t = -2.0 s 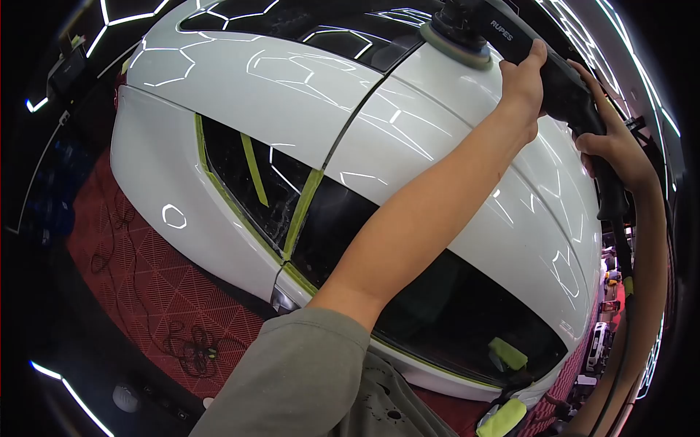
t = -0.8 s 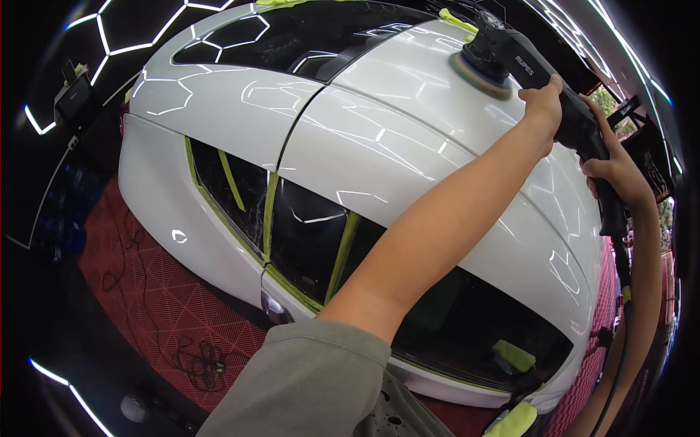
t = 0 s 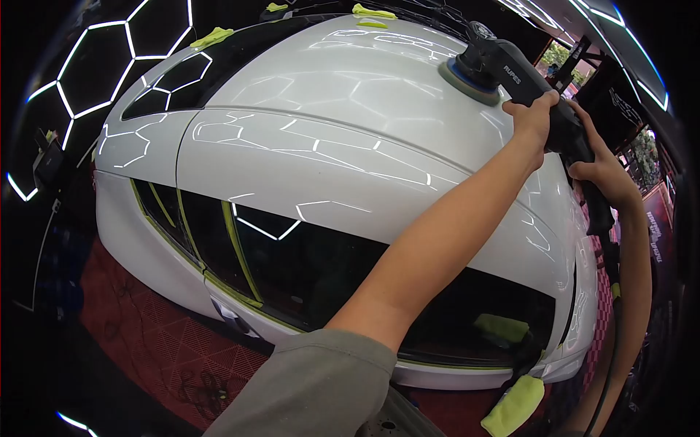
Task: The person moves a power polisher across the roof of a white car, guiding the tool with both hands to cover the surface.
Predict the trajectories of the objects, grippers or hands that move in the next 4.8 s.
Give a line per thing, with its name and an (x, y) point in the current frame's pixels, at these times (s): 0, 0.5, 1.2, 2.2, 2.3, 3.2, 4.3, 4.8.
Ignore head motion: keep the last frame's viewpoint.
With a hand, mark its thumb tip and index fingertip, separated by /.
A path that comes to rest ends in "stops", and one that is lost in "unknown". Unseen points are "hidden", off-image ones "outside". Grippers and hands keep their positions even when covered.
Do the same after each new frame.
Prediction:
black Rupes power polisher: (527, 87) (584, 140) (612, 200) (612, 201) (612, 198) (612, 195) (606, 186) (557, 113)
left hand: (553, 88)/(526, 96) (605, 150)/(575, 144) (626, 211)/(601, 198) (623, 213)/(600, 199) (623, 211)/(599, 199) (624, 199)/(597, 191) (622, 190)/(594, 183) (578, 110)/(546, 117)
right hand: (577, 168)/(570, 100) (611, 220)/(613, 160) (618, 269)/(626, 220) (617, 262)/(625, 222) (617, 257)/(627, 218) (622, 258)/(627, 211) (621, 254)/(626, 204) (598, 195)/(594, 133)

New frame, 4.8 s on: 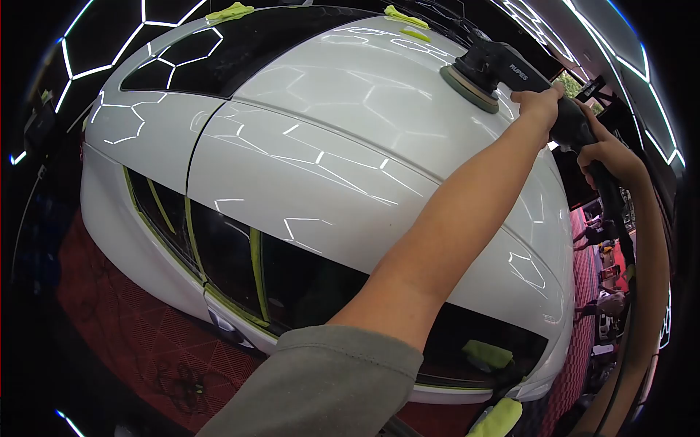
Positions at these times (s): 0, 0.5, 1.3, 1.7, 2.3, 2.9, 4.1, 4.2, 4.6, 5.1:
black Rupes power polisher: (533, 82) (456, 25) (450, 19) (511, 55) (468, 27) (562, 107) (592, 152) (598, 162) (607, 192) (610, 210)
left hand: (555, 78)/(524, 94) (481, 16)/(464, 40) (479, 12)/(457, 34) (535, 47)/(513, 70) (495, 21)/(491, 40) (585, 103)/(568, 115) (615, 153)/(599, 160) (616, 165)/(603, 171) (623, 194)/(598, 191) (624, 213)/(601, 206)
right hand: (585, 158)/(574, 100) (525, 88)/(501, 35) (521, 80)/(497, 30) (572, 128)/(555, 71) (534, 92)/(516, 40) (606, 182)/(599, 126) (622, 219)/(620, 167) (624, 228)/(624, 178) (624, 253)/(625, 208) (622, 264)/(626, 223)

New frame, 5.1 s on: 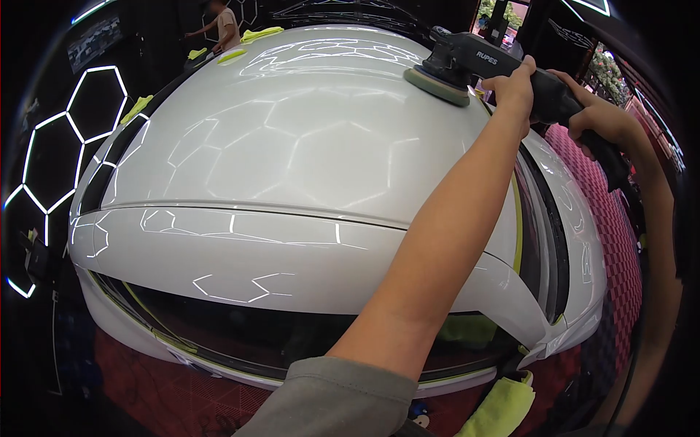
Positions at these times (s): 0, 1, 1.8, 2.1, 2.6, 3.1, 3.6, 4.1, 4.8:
black Rupes power polisher: (505, 67) (566, 154) (430, 50) (324, 33) (189, 59) (127, 97) (145, 90) (286, 52) (508, 110)
left hand: (529, 55)/(500, 74) (583, 159)/(542, 157) (456, 39)/(439, 71) (341, 9)/(354, 49) (193, 36)/(227, 59) (129, 78)/(160, 84) (146, 67)/(187, 68) (301, 16)/(324, 64) (539, 104)/(491, 121)
right hand: (576, 130)/(548, 70) (597, 237)/(594, 174) (522, 146)/(485, 47) (411, 94)/(377, 12) (193, 86)/(204, 30) (128, 114)/(135, 71) (151, 122)/(160, 58) (396, 134)/(356, 17) (580, 244)/(566, 131)

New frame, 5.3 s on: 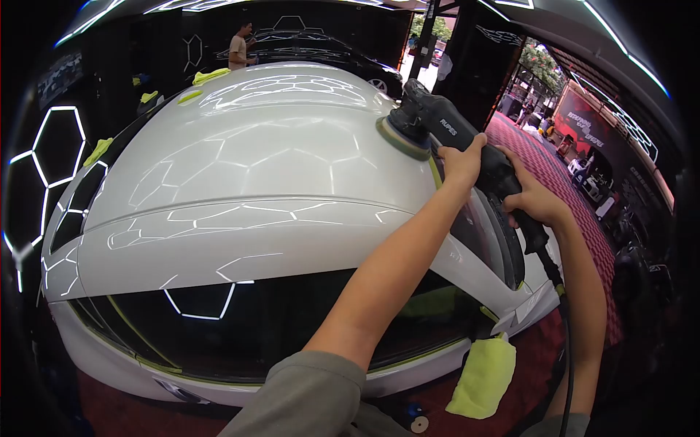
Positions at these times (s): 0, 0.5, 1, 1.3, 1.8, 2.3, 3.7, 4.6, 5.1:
black Rupes power polisher: (460, 137) (487, 166) (447, 145) (386, 121) (261, 103) (160, 120) (92, 165) (239, 117) (371, 122)
left hand: (480, 135)/(448, 146) (508, 167)/(475, 173) (472, 143)/(444, 152) (412, 112)/(394, 135) (267, 81)/(288, 112) (153, 102)/(192, 118) (86, 148)/(118, 153) (247, 93)/(268, 116) (401, 106)/(373, 131)
right hand: (507, 206)/(496, 147) (522, 243)/(519, 184) (495, 239)/(491, 159) (451, 218)/(437, 122) (309, 174)/(295, 83) (173, 169)/(175, 95) (95, 201)/(95, 144) (314, 194)/(286, 93) (456, 214)/(430, 120)

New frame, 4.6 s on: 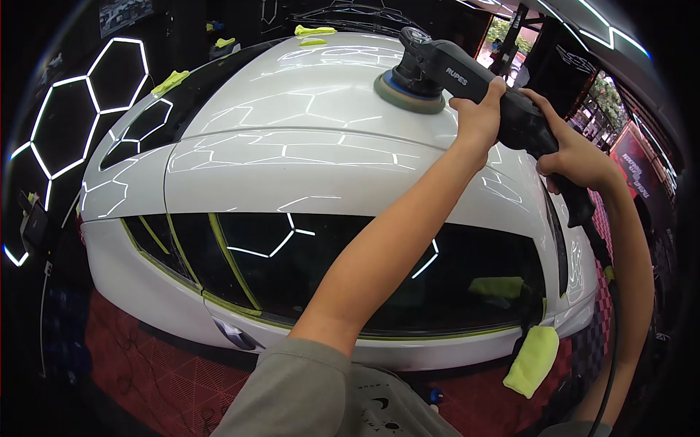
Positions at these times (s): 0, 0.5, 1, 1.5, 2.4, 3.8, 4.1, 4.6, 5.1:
black Rupes power polisher: (476, 85) (543, 128) (572, 169) (580, 192) (570, 172) (350, 59) (292, 58) (222, 70) (194, 83)
left hand: (502, 76)/(472, 91) (564, 127)/(527, 132) (588, 170)/(554, 168) (595, 196)/(566, 191) (590, 176)/(559, 175) (365, 37)/(362, 67) (303, 34)/(315, 65) (223, 49)/(249, 74) (194, 63)/(219, 86)
right hand: (546, 166)/(523, 91) (586, 204)/(576, 142) (596, 239)/(595, 185) (593, 259)/(600, 212) (592, 255)/(598, 191) (443, 121)/(400, 41) (365, 103)/(331, 36) (260, 96)/(244, 45) (227, 104)/(213, 58)

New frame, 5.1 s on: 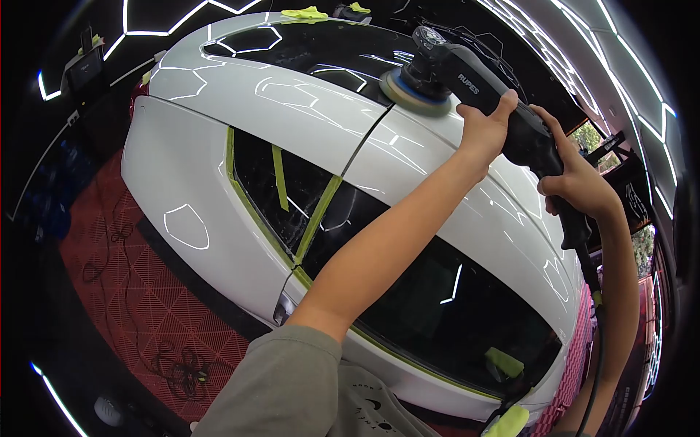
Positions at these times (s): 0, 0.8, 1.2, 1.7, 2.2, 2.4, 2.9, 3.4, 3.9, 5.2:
black Rupes power polisher: (488, 96) (530, 150) (563, 189) (589, 235) (603, 274) (605, 293) (604, 326) (596, 352) (591, 353) (608, 280)
left hand: (514, 89)/(475, 103) (560, 147)/(518, 148) (591, 191)/(550, 180) (610, 240)/(578, 223) (620, 283)/(596, 264) (620, 301)/(600, 283) (616, 335)/(602, 316) (602, 362)/(593, 343) (596, 362)/(588, 342) (622, 290)/(601, 271)
right hand: (548, 188)/(533, 109) (577, 252)/(572, 168) (590, 286)/(597, 208) (599, 321)/(613, 253) (599, 345)/(620, 292) (599, 358)/(621, 310) (589, 383)/(612, 344) (576, 399)/(600, 368) (571, 395)/(595, 369) (602, 349)/(621, 300)

